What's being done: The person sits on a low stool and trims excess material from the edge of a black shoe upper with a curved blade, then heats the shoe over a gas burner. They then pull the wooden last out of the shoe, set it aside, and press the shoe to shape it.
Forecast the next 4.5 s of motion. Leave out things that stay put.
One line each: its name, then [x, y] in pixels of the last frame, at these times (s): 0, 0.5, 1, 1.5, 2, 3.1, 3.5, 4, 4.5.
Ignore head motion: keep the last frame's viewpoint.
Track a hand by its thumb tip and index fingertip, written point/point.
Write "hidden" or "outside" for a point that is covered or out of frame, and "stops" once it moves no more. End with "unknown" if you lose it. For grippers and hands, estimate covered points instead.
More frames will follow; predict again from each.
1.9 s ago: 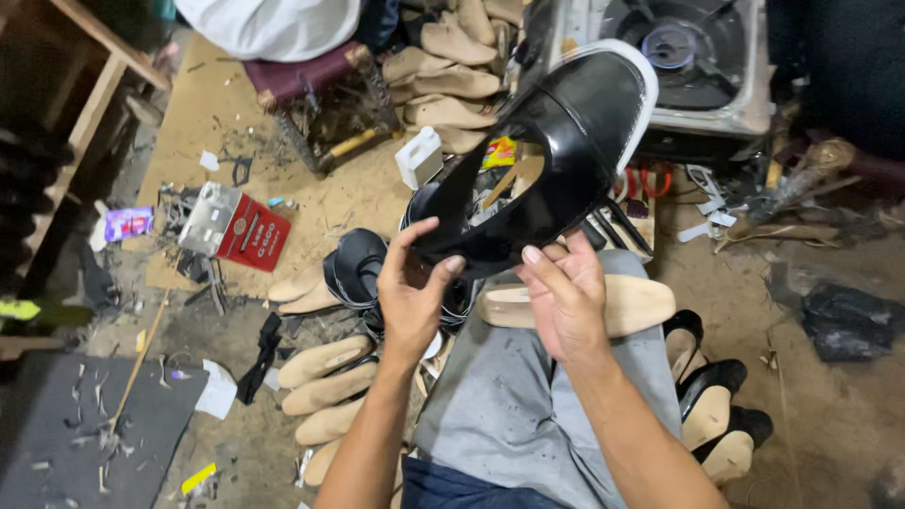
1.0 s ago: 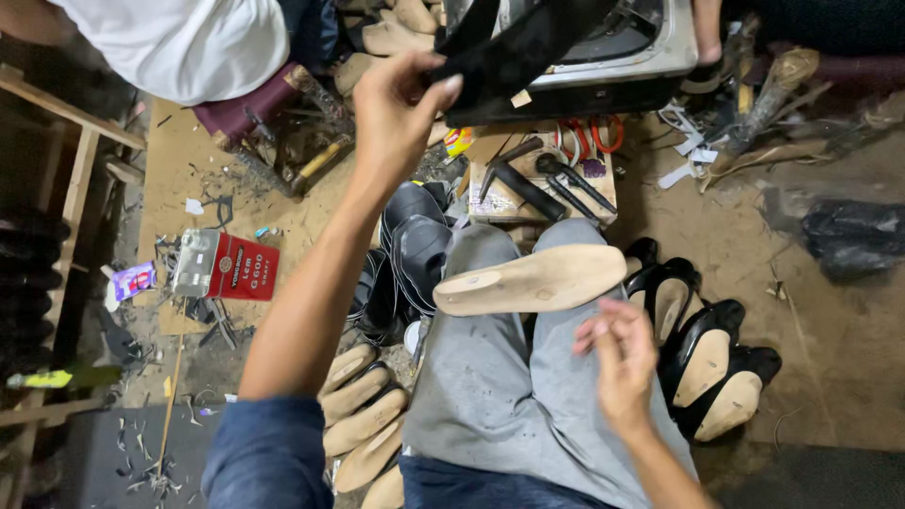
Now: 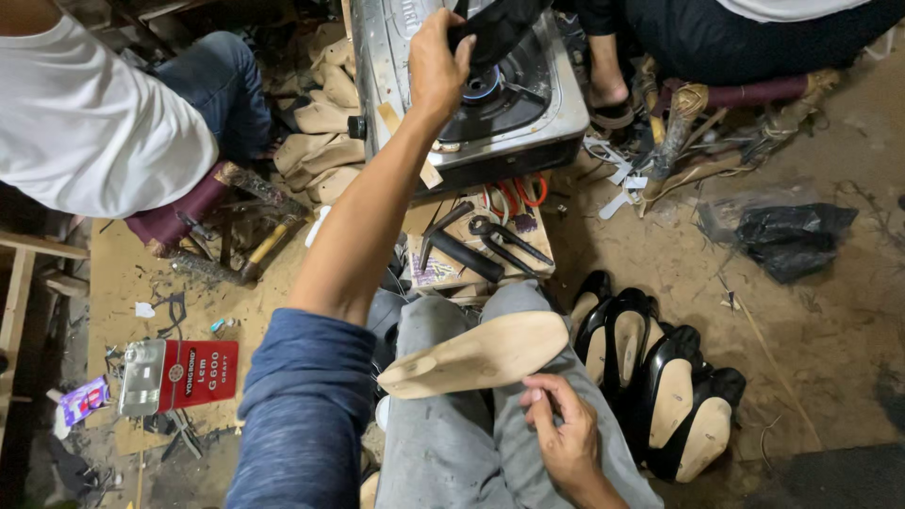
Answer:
black shoe upper: [502, 27] [470, 80] [448, 96] [442, 79] [455, 97] [500, 284] [512, 339] [525, 344] [537, 365]
wooden shoe last: [477, 355] [477, 355] [477, 355] [477, 355] [477, 355] [477, 355] [477, 355] [477, 355] [519, 374]
left hand: [473, 34]/[458, 17] [423, 112]/[412, 96] [404, 117]/[390, 101] [410, 115]/[399, 98] [419, 113]/[405, 97] [322, 359]/[312, 328] [377, 388]/[377, 358] [398, 388]/[399, 359] [436, 408]/[435, 375]
right hand: [537, 394]/[531, 383] [528, 381]/[522, 371] [526, 381]/[519, 373] [525, 381]/[519, 373] [526, 382]/[519, 374] [606, 253]/[585, 242] [567, 302]/[574, 305] [587, 307]/[586, 311] [639, 339]/[635, 337]

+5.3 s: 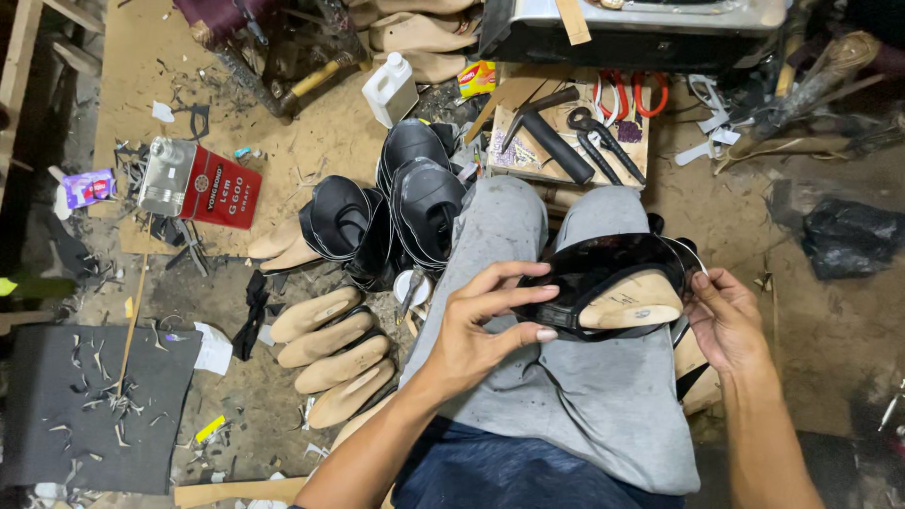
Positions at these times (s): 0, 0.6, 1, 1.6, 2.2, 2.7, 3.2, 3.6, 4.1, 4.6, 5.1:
black shoe upper: [611, 280] [598, 289] [601, 297] [602, 295] [535, 281] [492, 172] [517, 178] [599, 203] [568, 174] [593, 176] [643, 289]
wooden shoe last: [626, 300] [601, 293] [554, 293] [551, 286] [538, 242] [494, 173] [519, 180] [597, 206] [565, 180] [588, 182] [593, 188]
black-handled pincers: [601, 144] [601, 144] [601, 144] [601, 144] [601, 144] [594, 148] [632, 111] [802, 213] [733, 296] [715, 283] [750, 355]
left hand: [548, 338]/[554, 291] [519, 319]/[524, 279] [473, 307]/[478, 276] [465, 283]/[474, 258] [627, 318]/[676, 262] [488, 138]/[478, 92] [514, 156]/[507, 99] [604, 194]/[611, 132] [568, 119]/[576, 83] [596, 158]/[602, 90] [640, 298]/[694, 256]
right hand: [700, 279]/[701, 277] [697, 280]/[692, 280] [689, 294]/[690, 297] [686, 294]/[682, 291] [700, 279]/[668, 284] [606, 158]/[616, 145] [641, 133]/[655, 121] [761, 197]/[755, 193] [708, 285]/[684, 275] [706, 288]/[675, 273] [722, 388]/[690, 363]

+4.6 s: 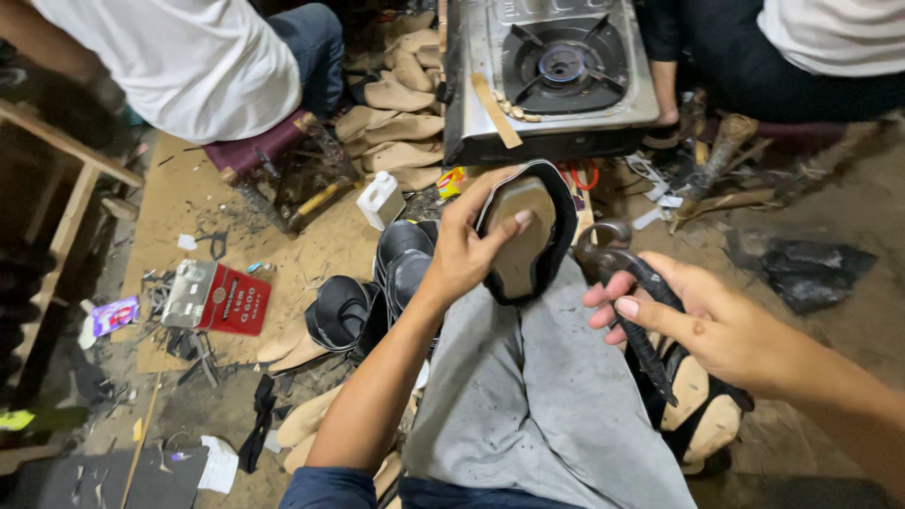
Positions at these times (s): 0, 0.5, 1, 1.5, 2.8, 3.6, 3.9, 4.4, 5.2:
black shoe upper: [527, 233] [575, 310] [577, 302] [542, 234] [545, 243] [537, 289] [531, 353] [535, 355] [537, 363]
wooden shoe last: [520, 236] [524, 241] [527, 246] [531, 251] [529, 260] [533, 292] [528, 353] [532, 357] [534, 366]
black-handled pincers: [628, 297] [665, 350] [672, 342] [560, 247] [558, 254] [606, 353] [597, 323] [587, 288] [547, 365]
left hand: [526, 220]/[519, 172] [579, 321]/[600, 276] [582, 312]/[601, 263] [543, 236]/[550, 187] [537, 249]/[549, 194] [524, 247]/[515, 196] [528, 278]/[518, 251] [543, 314]/[542, 276] [540, 320]/[542, 284]
right hand: [625, 303]/[605, 298] [653, 382]/[632, 370] [637, 342]/[662, 359] [550, 270]/[563, 279] [554, 288]/[574, 286] [583, 361]/[585, 361] [593, 348]/[589, 347] [579, 319]/[579, 305] [573, 383]/[578, 394]

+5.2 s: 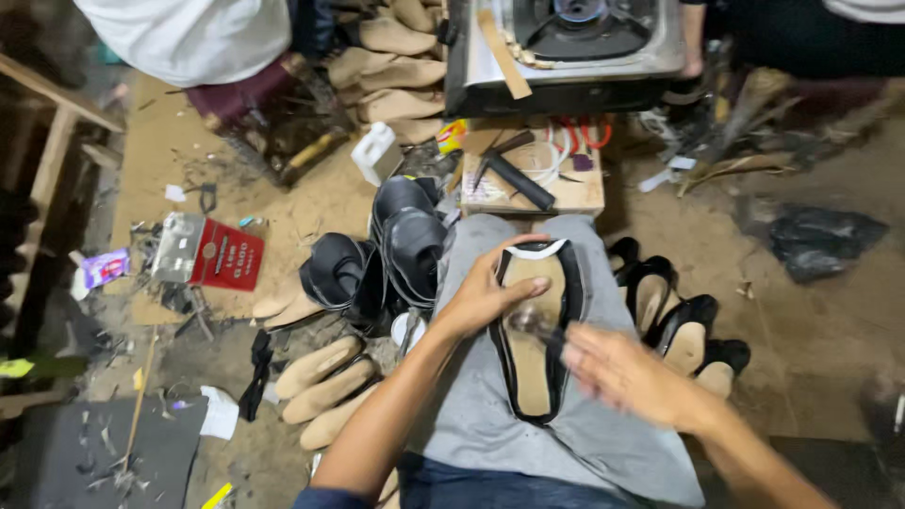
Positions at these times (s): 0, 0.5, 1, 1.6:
black shoe upper: [536, 329] [556, 323] [550, 230] [511, 225]
wooden shoe last: [533, 332] [533, 323] [561, 275] [509, 198]
black-handled pincers: [549, 335] [538, 451] stops
left hand: [541, 286]/[545, 248] [494, 253]/[522, 190] [537, 268]/[524, 218] [476, 183]/[491, 182]
right hand: [572, 351]/[576, 361] [624, 361]/[598, 332] [544, 369]/[587, 304] [598, 343]/[599, 300]

